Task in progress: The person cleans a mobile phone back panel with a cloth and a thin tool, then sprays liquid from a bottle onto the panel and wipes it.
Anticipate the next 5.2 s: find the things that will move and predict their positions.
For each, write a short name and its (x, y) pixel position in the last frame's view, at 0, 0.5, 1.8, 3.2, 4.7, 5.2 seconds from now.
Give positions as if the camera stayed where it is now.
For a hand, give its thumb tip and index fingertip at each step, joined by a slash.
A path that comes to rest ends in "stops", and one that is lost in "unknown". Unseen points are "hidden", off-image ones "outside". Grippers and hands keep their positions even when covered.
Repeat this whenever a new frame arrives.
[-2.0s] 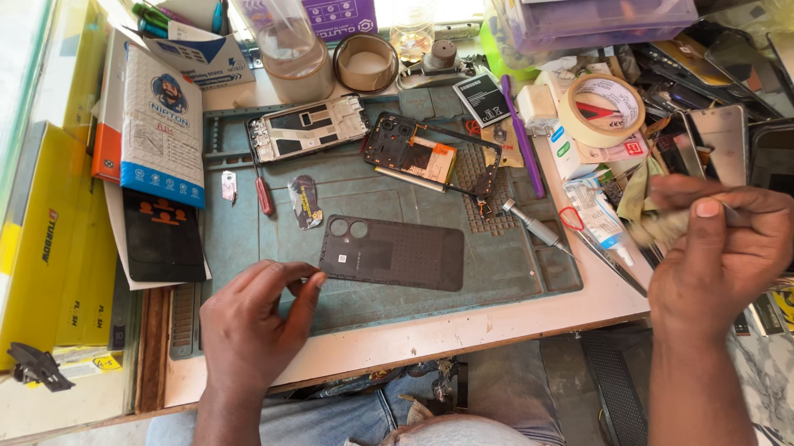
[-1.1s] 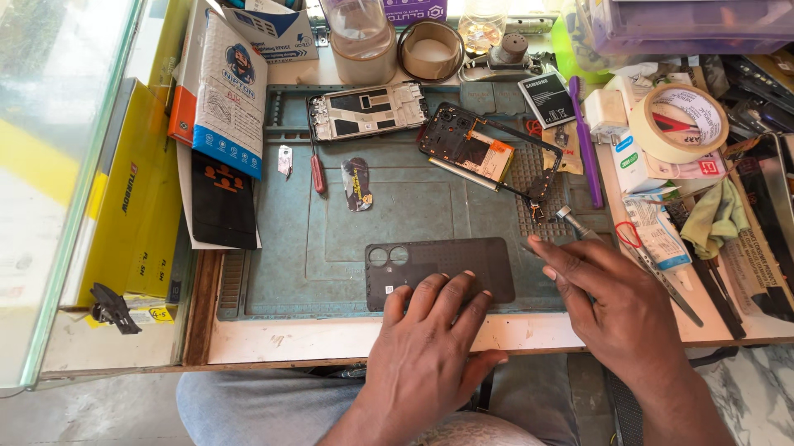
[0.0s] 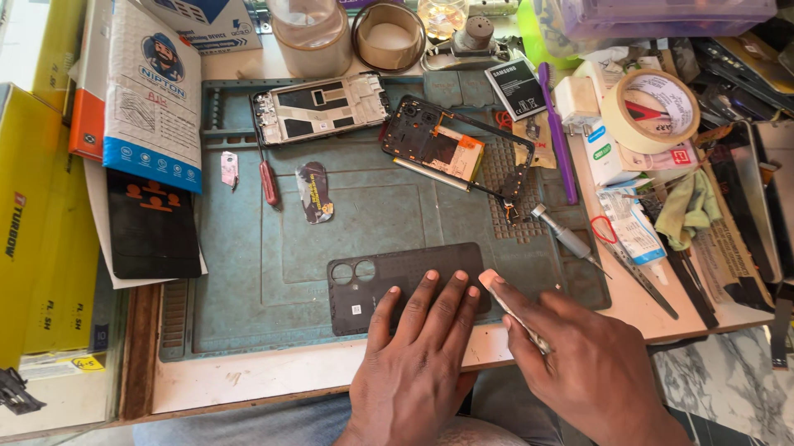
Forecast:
flat tape-wrapped scraper blade: (517, 316) (514, 313) (512, 302) (504, 302) (515, 312) (508, 282)
right hand: (504, 324)/(488, 265) (505, 324)/(486, 265) (513, 318)/(493, 259) (498, 321)/(483, 261) (499, 313)/(477, 252) (504, 297)/(476, 242)

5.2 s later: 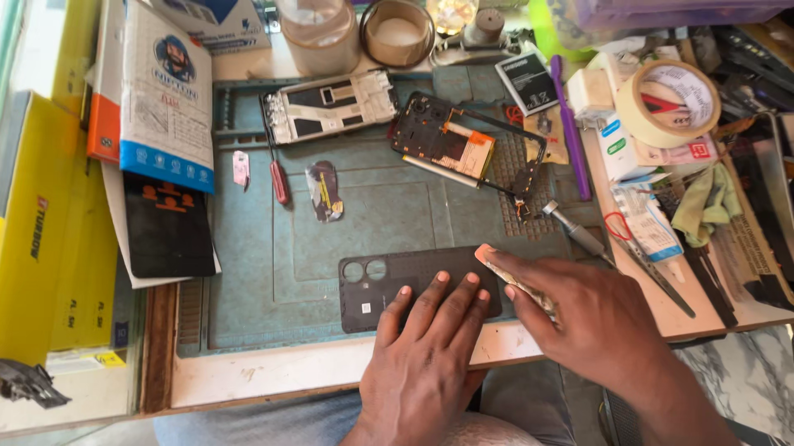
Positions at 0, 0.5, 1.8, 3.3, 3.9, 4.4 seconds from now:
black phone back panel: (419, 289) (421, 287) (423, 291) (424, 288) (420, 282) (411, 248)
flat tape-wrapped scraper blade: (519, 284) (514, 268) (520, 273) (511, 266) (573, 234) (591, 254)
left hand: (476, 377)/(485, 294) (475, 378)/(484, 294) (474, 377)/(480, 295) (478, 379)/(485, 298) (508, 375)/(474, 279) (479, 324)/(443, 281)
right hand: (515, 299)/(486, 243) (527, 288)/(491, 248) (520, 288)/(486, 244) (521, 283)/(485, 241) (558, 249)/(560, 226) (565, 263)/(586, 250)

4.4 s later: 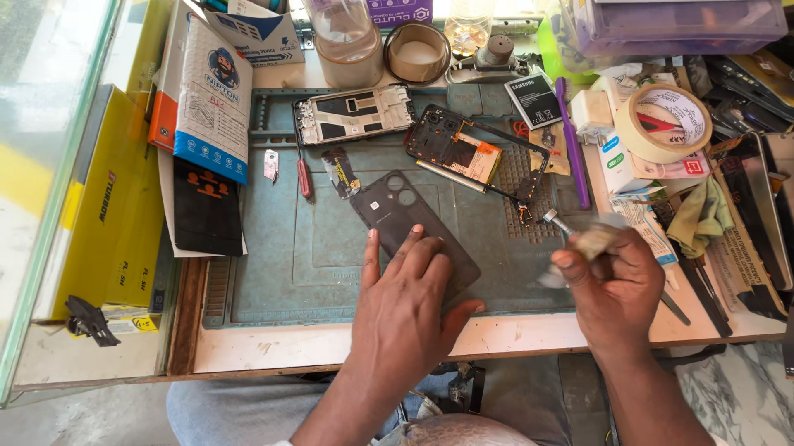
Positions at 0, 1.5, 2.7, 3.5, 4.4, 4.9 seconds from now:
flat tape-wrapped scraper blade: (583, 248) (512, 309) (507, 298) (499, 287) (584, 245) hidden
left hand: (476, 307)/(444, 267) (480, 367)/(455, 283) (482, 364)/(456, 280) stops
right hand: (559, 256)/(579, 245) (514, 320)/(495, 286) (510, 310)/(497, 281) (495, 309)/(494, 272) (576, 257)/(577, 221) (710, 268)/(714, 254)

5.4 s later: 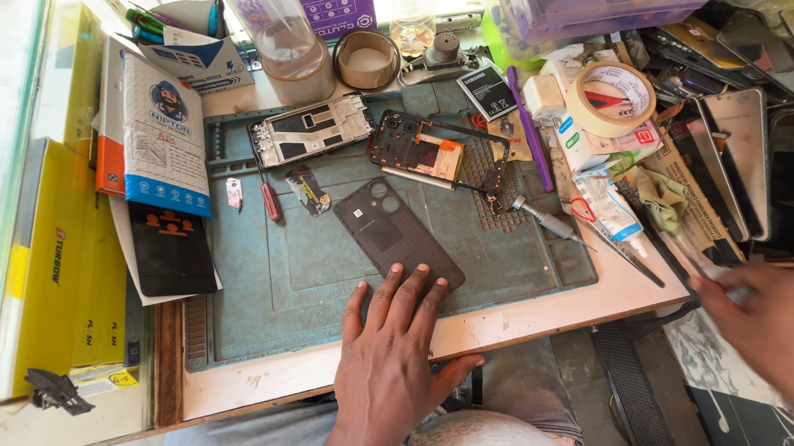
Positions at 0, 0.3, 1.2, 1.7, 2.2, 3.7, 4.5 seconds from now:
thin metal scalpel tool: (697, 266) (666, 277) (512, 331) (517, 327) stops
right hand: (700, 286)/(724, 301) (731, 295)/(730, 305) (474, 303)/(461, 282) (481, 304)/(463, 277) stops

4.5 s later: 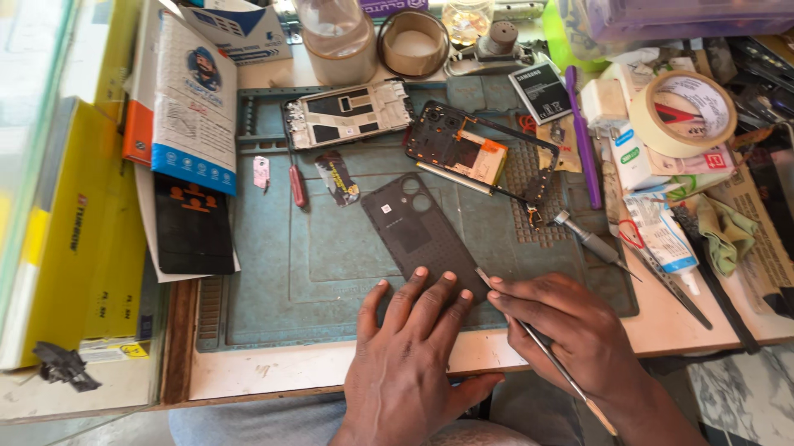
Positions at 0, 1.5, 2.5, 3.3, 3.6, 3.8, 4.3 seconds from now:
thin metal scalpel tool: (546, 351) (533, 337) (589, 371) (578, 365) (585, 337) (552, 331) (539, 330)
left hand: (490, 382)/(460, 293) (491, 380)/(459, 292) (466, 337)/(470, 332) (483, 367)/(453, 291) (485, 362)/(452, 294) (485, 361)/(452, 294) (478, 354)/(452, 296)
right hand: (503, 316)/(490, 288) (502, 311)/(490, 285) (537, 365)/(526, 346) (522, 330)/(518, 314) (527, 316)/(524, 295) (507, 305)/(504, 283) (500, 301)/(496, 279)

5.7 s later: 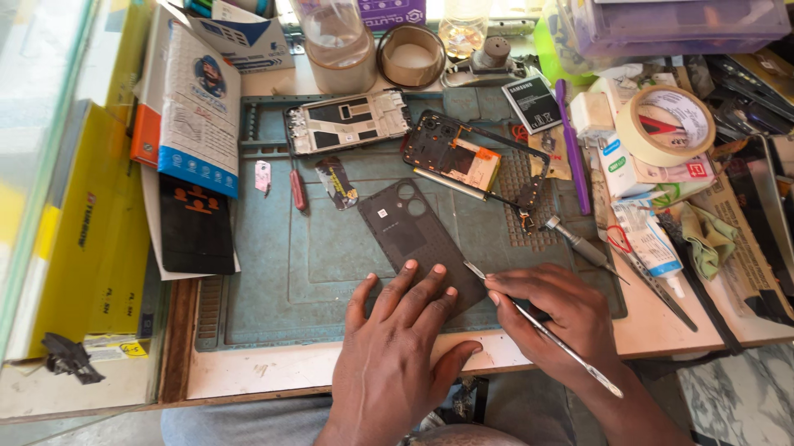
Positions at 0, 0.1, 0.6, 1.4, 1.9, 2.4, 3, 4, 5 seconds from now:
thin metal scalpel tool: (542, 328) (539, 324) (545, 327) (559, 325) (544, 324) (550, 327) (540, 317) (549, 319) (559, 325)
left hand: (474, 344)/(448, 292) (474, 345)/(449, 293) (474, 345)/(451, 293) (480, 354)/(451, 292) (487, 360)/(456, 293) (490, 357)/(458, 293) (491, 352)/(460, 293) stops
right hand: (496, 296)/(492, 276) (497, 295)/(491, 275) (498, 294)/(493, 275) (505, 296)/(502, 275) (503, 294)/(502, 276) (502, 293)/(501, 274) (500, 290)/(498, 271) (508, 293)/(507, 275) (508, 293)/(508, 276)

